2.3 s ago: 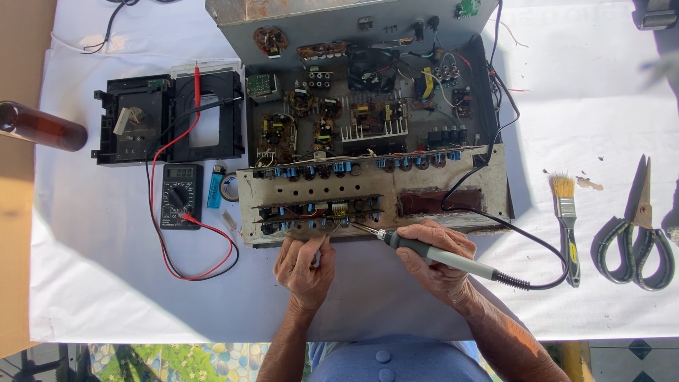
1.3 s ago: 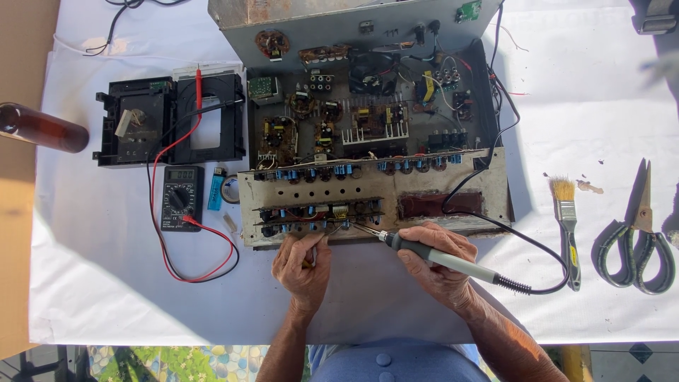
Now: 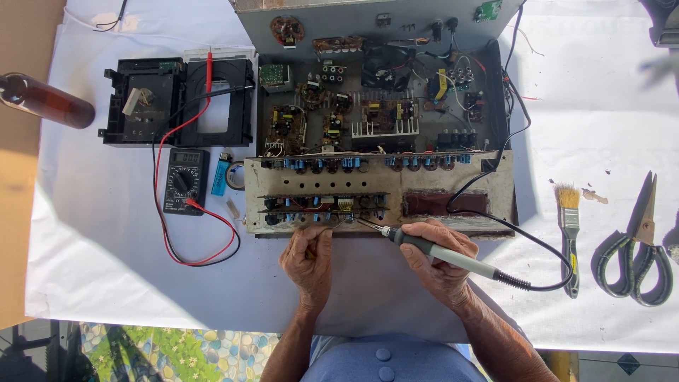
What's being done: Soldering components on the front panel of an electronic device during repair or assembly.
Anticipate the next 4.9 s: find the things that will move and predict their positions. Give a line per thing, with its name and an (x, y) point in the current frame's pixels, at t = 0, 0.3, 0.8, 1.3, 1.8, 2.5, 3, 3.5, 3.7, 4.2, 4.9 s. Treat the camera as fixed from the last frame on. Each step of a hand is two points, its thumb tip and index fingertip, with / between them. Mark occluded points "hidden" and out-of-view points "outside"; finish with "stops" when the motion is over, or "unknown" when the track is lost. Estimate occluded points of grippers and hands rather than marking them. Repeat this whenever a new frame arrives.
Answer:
left hand: (328, 227)/(326, 233) (327, 233)/(325, 240) (336, 232)/(338, 238) (336, 232)/(340, 233) (336, 229)/(340, 232) (333, 229)/(335, 234) (327, 228)/(326, 231) (323, 220)/(322, 224) (319, 217)/(321, 220) (319, 209)/(323, 212) (321, 209)/(321, 210)

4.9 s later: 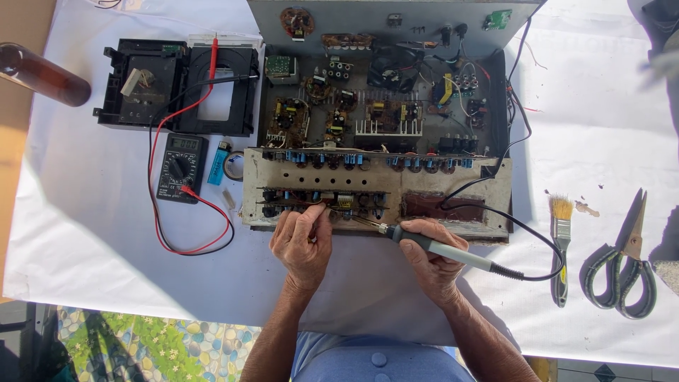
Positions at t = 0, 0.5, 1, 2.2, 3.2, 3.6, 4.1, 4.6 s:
grey and white soldering iron: (434, 247) (435, 247) (435, 247) (423, 258) stops
left hand: (323, 205)/(324, 205) (324, 205)/(324, 204) (324, 204)/(324, 204) (325, 207)/(324, 206) (321, 209)/(320, 213) (321, 214)/(324, 216) (326, 219)/(331, 211) (329, 220)/(333, 212)
right hand: (398, 231)/(404, 222) (398, 234)/(402, 224) (399, 232)/(403, 222) (388, 242)/(394, 232) (390, 240)/(400, 228) (389, 242)/(400, 228) (388, 241)/(400, 227) (388, 246)/(397, 233)

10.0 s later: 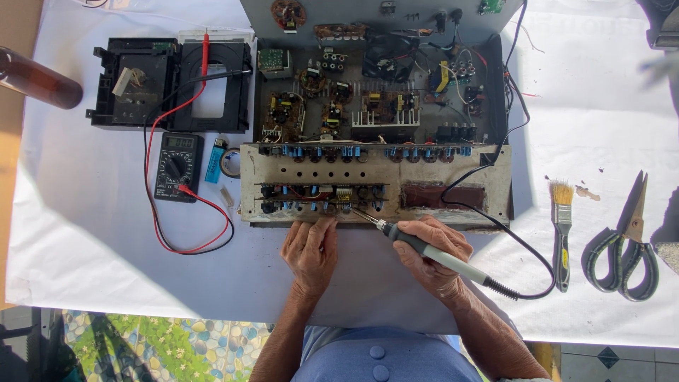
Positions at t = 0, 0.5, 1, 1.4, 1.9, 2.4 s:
grey and white soldering iron: (429, 251) (446, 251) (429, 255) (421, 259) (419, 255) (419, 252)
left hand: (332, 217)/(335, 218) (351, 220)/(351, 220) (334, 220)/(337, 222) stops
right hand: (394, 237)/(400, 225) (412, 236)/(416, 228) (395, 241)/(399, 232) (388, 244)/(391, 235) (386, 237)/(390, 230) (386, 235)/(389, 226)

